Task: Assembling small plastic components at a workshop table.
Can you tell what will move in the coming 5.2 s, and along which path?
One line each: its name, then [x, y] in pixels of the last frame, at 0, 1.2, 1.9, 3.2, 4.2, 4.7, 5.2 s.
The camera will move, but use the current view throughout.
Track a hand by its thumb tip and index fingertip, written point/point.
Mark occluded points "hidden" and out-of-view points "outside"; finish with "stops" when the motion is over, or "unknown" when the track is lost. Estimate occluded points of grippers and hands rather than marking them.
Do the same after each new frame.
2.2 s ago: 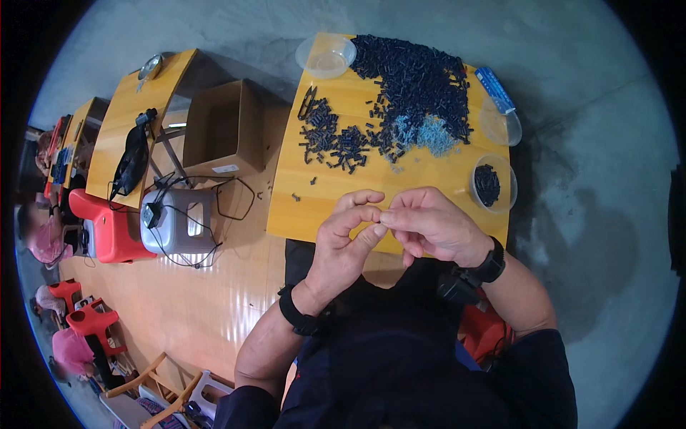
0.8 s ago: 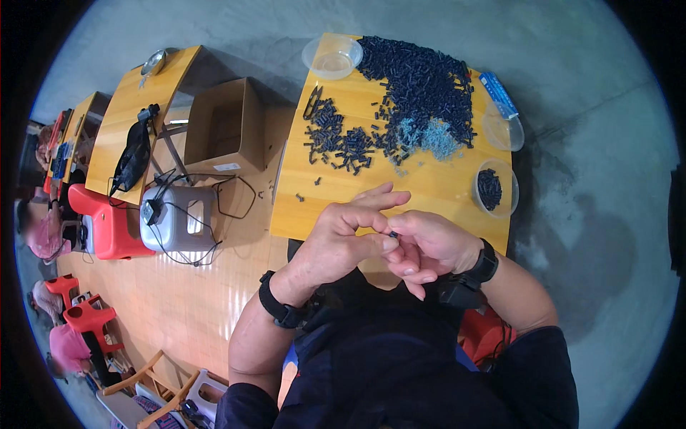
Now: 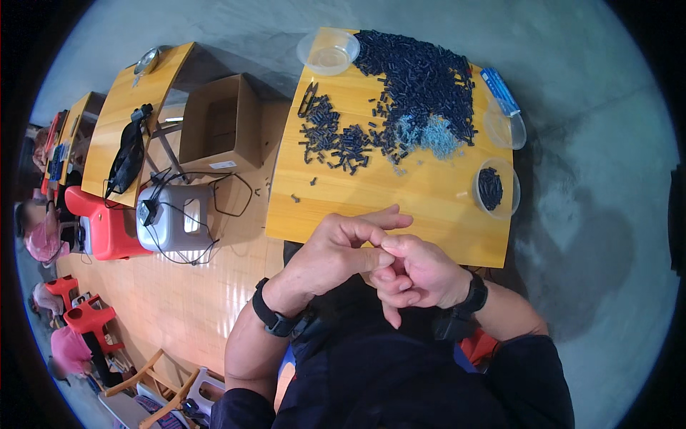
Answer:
small dark blue plastic part: hidden [402, 250] [411, 250] [383, 245] hidden hidden hidden
left hand: [390, 261]/[401, 252] [395, 249]/[400, 252] [402, 263]/[415, 246] [382, 254]/[393, 248] [357, 227]/[354, 214] [364, 206]/[360, 180] [350, 222]/[346, 198]
right hand: [382, 233]/[392, 270] [413, 230]/[385, 268] [420, 226]/[412, 269] [384, 226]/[387, 268] [498, 180]/[483, 188] [393, 211]/[389, 217] [379, 192]/[384, 183]

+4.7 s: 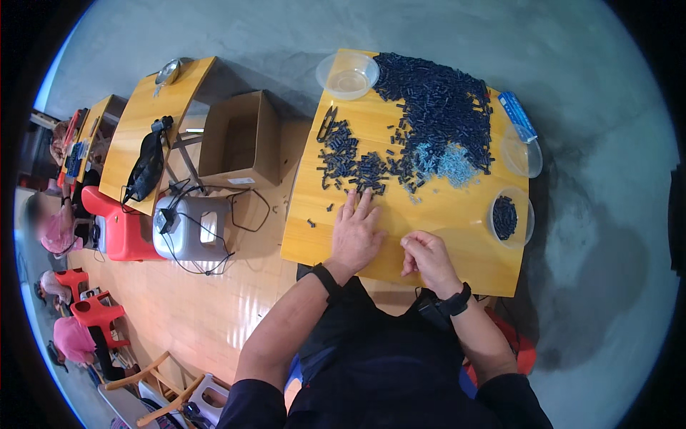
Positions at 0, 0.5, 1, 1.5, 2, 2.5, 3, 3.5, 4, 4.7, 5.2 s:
small dark blue plastic sleeve: hidden hidden hidden hidden [375, 193] [393, 202] [392, 208] [386, 226] [386, 252] hidden hidden
left hand: [378, 232]/[376, 206] [364, 247]/[361, 224] [355, 246]/[354, 229] [363, 247]/[366, 234] [374, 255]/[375, 230] [390, 248]/[389, 221] [381, 243]/[378, 219] [376, 236]/[376, 226] [385, 258]/[385, 251] [387, 282]/[384, 283] [371, 267]/[374, 268]
right hand: [407, 238]/[403, 245] [394, 219]/[399, 210] [385, 201]/[391, 183] [388, 200]/[388, 182] [382, 200]/[381, 192] [396, 205]/[398, 206] [395, 212]/[397, 210] [391, 231]/[390, 229] [392, 259]/[391, 257] [393, 281]/[388, 281] [445, 195]/[443, 190]

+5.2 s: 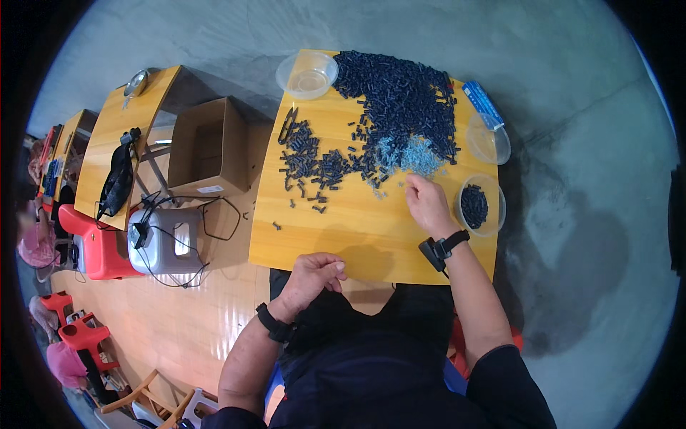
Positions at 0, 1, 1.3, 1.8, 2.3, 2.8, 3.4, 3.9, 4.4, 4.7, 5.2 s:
small dark blue plastic sleeve: hidden [345, 258] [354, 262] [360, 270] [356, 279] [356, 281] [353, 273] [354, 273] [350, 272] stops
tiny light blue insert: hidden hidden [390, 217] [380, 252] [364, 274] [359, 278] [355, 273] hidden hidden hidden hidden
left hand: [340, 265]/[344, 267] [344, 264]/[346, 260] [353, 269]/[355, 260] [356, 277]/[360, 267] [357, 285]/[359, 276] [359, 290]/[358, 276] [358, 280]/[355, 271] [358, 278]/[360, 272] [351, 276]/[355, 272] stops
right hand: [411, 188]/[409, 183] [406, 195]/[404, 196] [398, 216]/[392, 214] [386, 253]/[380, 253] [373, 275]/[366, 276] [369, 277]/[361, 277] [364, 275]/[358, 271] [366, 274]/[362, 271] [361, 274]/[354, 269] stops

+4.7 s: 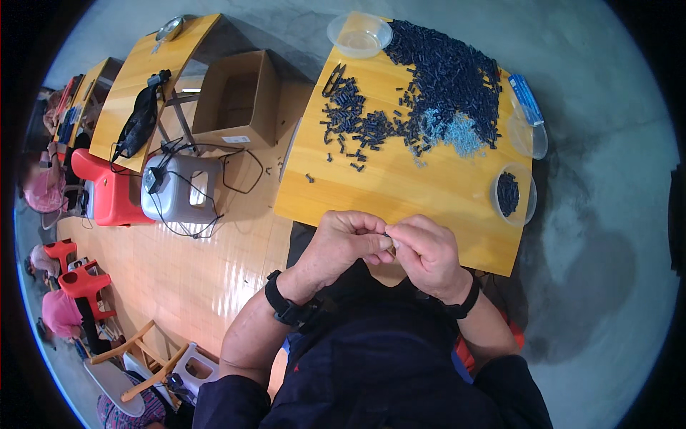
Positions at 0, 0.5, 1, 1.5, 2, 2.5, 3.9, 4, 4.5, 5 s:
small dark blue plastic sleeve: [387, 233] [387, 231] [388, 228] [390, 225] [384, 227] [379, 222] [374, 217] [373, 219] [366, 213] [377, 208]
small dark plastic pin: hidden hidden hidden hidden hidden hidden hidden hidden [374, 167] [405, 181]
left hand: [387, 239]/[392, 237] [389, 236]/[393, 232] [387, 233]/[393, 230] [385, 230]/[392, 231] [386, 235]/[392, 231] [382, 229]/[386, 224] [374, 224]/[377, 220] [373, 226]/[376, 222] [367, 219]/[371, 217] [377, 216]/[381, 209]
right hand: [398, 239]/[392, 232] [396, 235]/[393, 229] [398, 232]/[399, 228] [399, 231]/[399, 228] [397, 229]/[395, 226] [391, 224]/[385, 220] [372, 171]/[370, 166] [369, 173]/[366, 168] [376, 171]/[376, 170] [415, 182]/[408, 177]

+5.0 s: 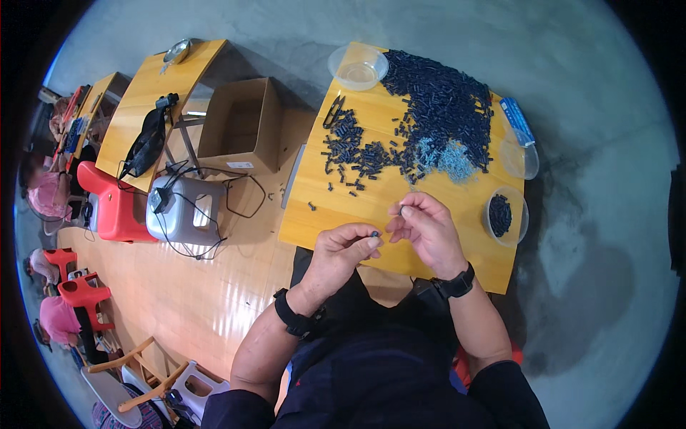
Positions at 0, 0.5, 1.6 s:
small dark blue plastic sleeve: [374, 234] [390, 250] [392, 259]
small dark plastic pin: [400, 208] [400, 245] [396, 256]
left hand: [373, 241]/[378, 235] [388, 259]/[394, 252] [389, 265]/[395, 263]
right hand: [408, 209]/[402, 204] [408, 247]/[404, 240] [402, 257]/[398, 253]

